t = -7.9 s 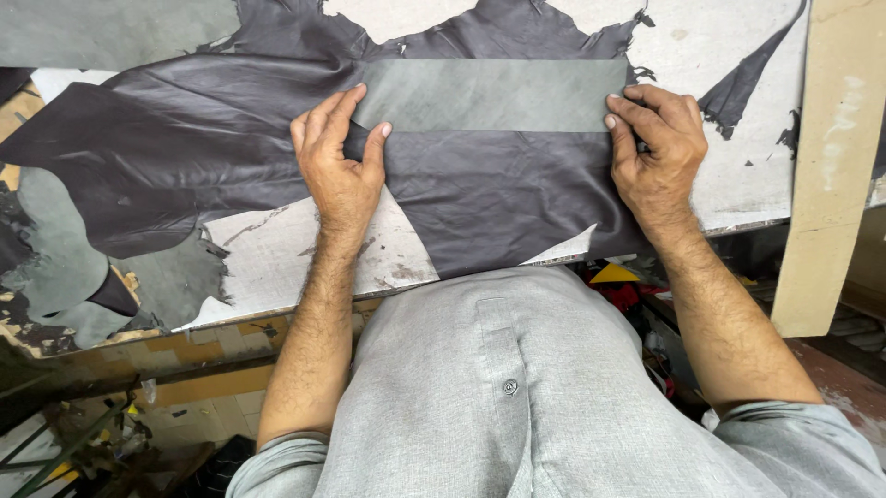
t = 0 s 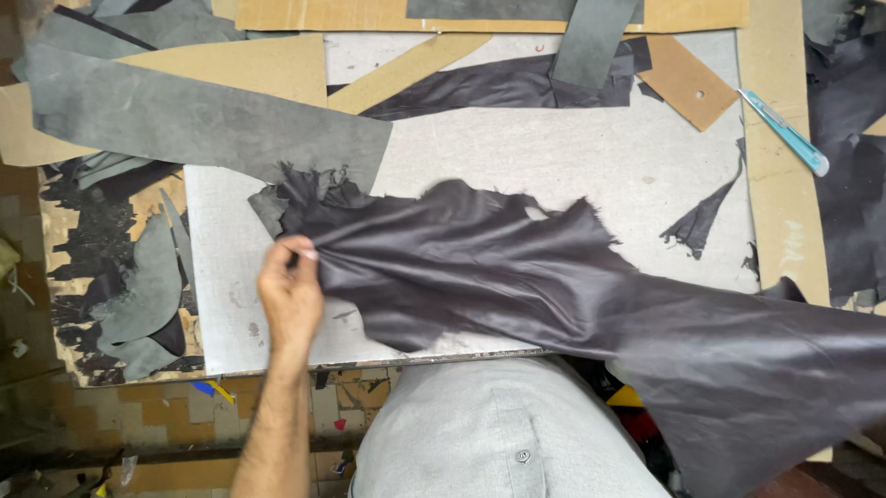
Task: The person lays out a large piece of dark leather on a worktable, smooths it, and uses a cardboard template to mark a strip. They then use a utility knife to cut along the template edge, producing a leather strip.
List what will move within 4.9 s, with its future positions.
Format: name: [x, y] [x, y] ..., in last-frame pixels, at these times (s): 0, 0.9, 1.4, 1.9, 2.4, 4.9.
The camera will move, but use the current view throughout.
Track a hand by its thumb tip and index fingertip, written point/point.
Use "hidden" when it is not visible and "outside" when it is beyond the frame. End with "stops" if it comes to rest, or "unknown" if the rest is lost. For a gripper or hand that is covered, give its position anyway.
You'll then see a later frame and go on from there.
large dark leather hide: [595, 290] [491, 209] [498, 229] [511, 236] [489, 241] [485, 218]
left hand: [309, 248]/[311, 242] [312, 264]/[279, 235] [313, 277]/[301, 259] [332, 282]/[318, 267] [328, 296]/[323, 283] [394, 307]/[338, 245]
right hand: [843, 331]/[848, 324] [742, 335]/[779, 270] [717, 358]/[753, 335] [715, 260]/[735, 266] [573, 361]/[594, 335] [534, 107]/[531, 96]

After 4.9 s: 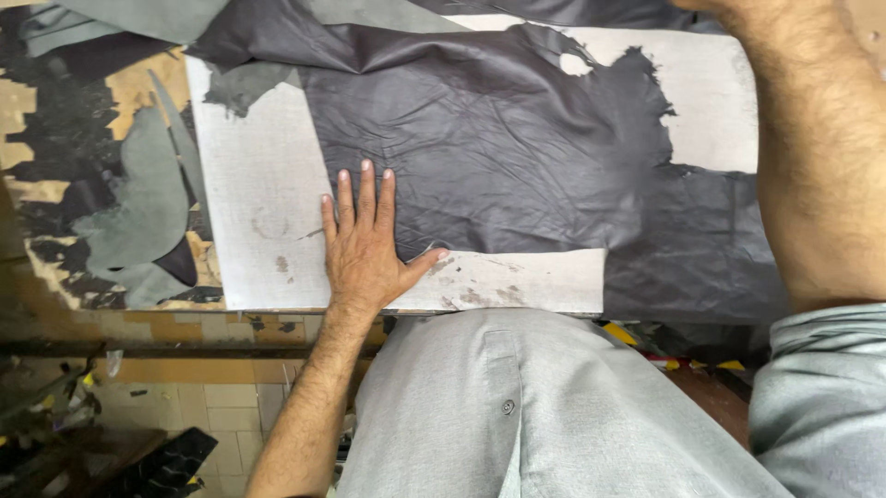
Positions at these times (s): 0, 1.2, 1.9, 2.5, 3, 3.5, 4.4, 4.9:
large dark leather hide: [581, 173] [581, 173] [581, 173] [581, 173] [581, 173] [581, 173] [594, 183] [603, 276]
narrow cardboard strip template: hidden [473, 212] [488, 213] [491, 207] [490, 207] [493, 205] [683, 82] [683, 82]
left hand: [447, 255]/[387, 175] [368, 235]/[358, 201] [341, 229]/[341, 213] [340, 224]/[344, 208] [340, 224]/[342, 210] [340, 221]/[342, 205] [181, 13]/[165, 7] [302, 242]/[287, 227]
right hand: [672, 25]/[669, 7] [567, 231]/[570, 204] [625, 230]/[626, 222] [618, 227]/[620, 223] [617, 227]/[620, 221] [601, 233]/[613, 194] [696, 205]/[709, 190] [758, 270]/[753, 267]

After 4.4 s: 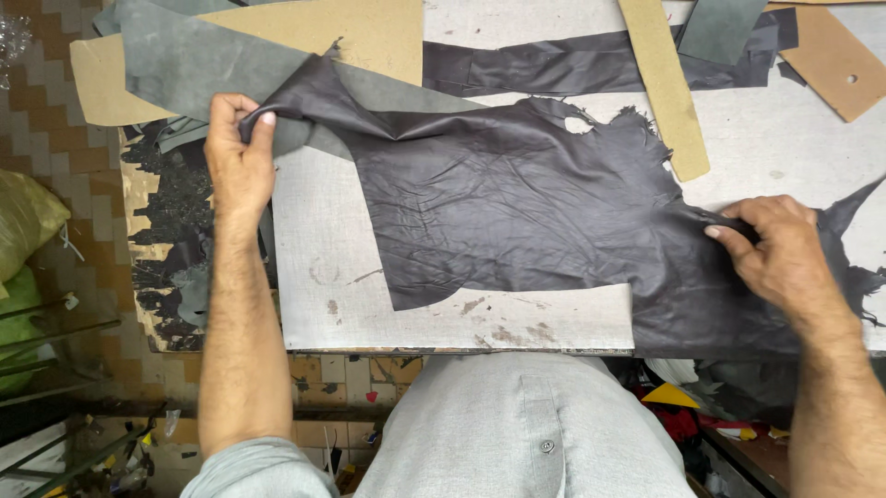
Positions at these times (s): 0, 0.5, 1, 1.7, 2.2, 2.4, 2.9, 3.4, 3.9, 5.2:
large dark leather hide: [609, 221] [636, 314] [581, 325] [576, 319] [675, 413] [627, 286] [606, 261] [596, 267] [609, 252] [635, 246]
left hand: [272, 114]/[261, 111] [352, 286]/[340, 273] [380, 284]/[370, 279] [337, 290]/[325, 251] [366, 317]/[370, 312] [358, 262]/[347, 260] [355, 254]/[349, 242] [350, 260]/[343, 241] [650, 316]/[669, 280] [798, 375]/[837, 271]
right hand: [716, 238]/[727, 223] [803, 304]/[800, 303] [674, 327]/[711, 326] [812, 387]/[815, 390] unknown

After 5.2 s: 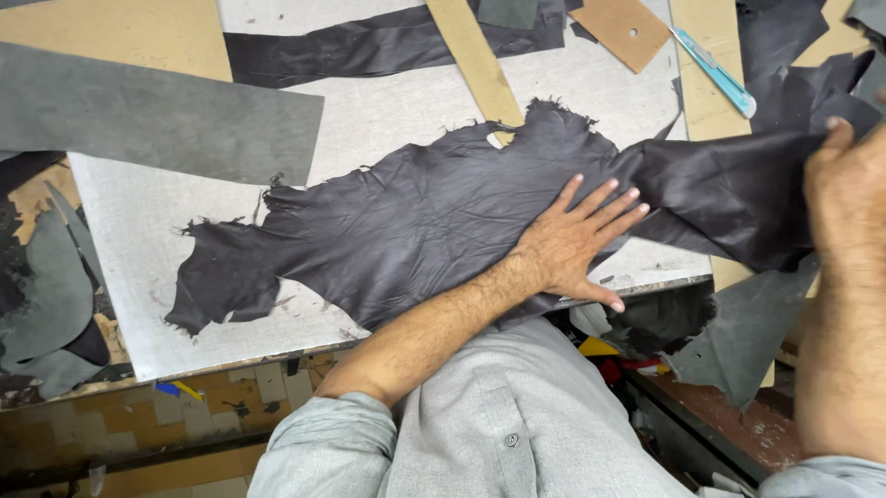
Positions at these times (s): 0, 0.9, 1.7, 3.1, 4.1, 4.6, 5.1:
large dark leather hide: [485, 214] [506, 231] stops
narrow cardboard strip template: [471, 53] [510, 35] [447, 198] [467, 192] stops
turquoise utility knife: [716, 75] [716, 75] [716, 75] [716, 75] [709, 61] [804, 34] [629, 163]
left hand: [620, 309]/[638, 209] [395, 252]/[321, 194] [348, 248]/[341, 241] [353, 247]/[350, 228] [436, 241]/[435, 227] [577, 186]/[583, 166] [575, 184]/[583, 162]
right hand: [812, 123]/[834, 111] outside [562, 206]/[564, 185] [580, 191]/[579, 171] [708, 107]/[725, 76] [787, 39]/[806, 11] [609, 171]/[627, 144]

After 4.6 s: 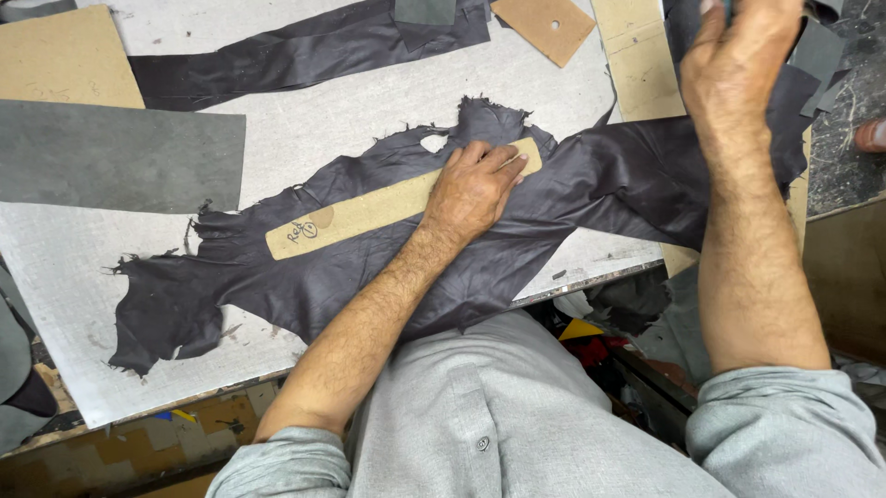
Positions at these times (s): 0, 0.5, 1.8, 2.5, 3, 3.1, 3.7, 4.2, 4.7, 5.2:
narrow cardboard strip template: [404, 199] [404, 199] [402, 198] [382, 196] stops
turquoise utility knife: [720, 7] [561, 147] [537, 186] [508, 164] [273, 213] [264, 208] [473, 133] [496, 160] [269, 253] [382, 203]
left hand: [519, 182]/[523, 160] [517, 180]/[522, 156] [394, 228]/[389, 210] [342, 257]/[323, 233] [405, 292]/[361, 236] [405, 292]/[361, 240] [409, 300]/[361, 235] [291, 245]/[322, 223] [296, 226]/[350, 207] [307, 232]/[335, 225]
right hand: [707, 12]/outside [548, 164]/[563, 135] [532, 189]/[540, 152] [536, 166]/[545, 136] [330, 216]/[317, 208] [315, 213]/[304, 207] [498, 164]/[478, 156] [553, 164]/[540, 151] [327, 247]/[315, 246] [414, 226]/[392, 218]

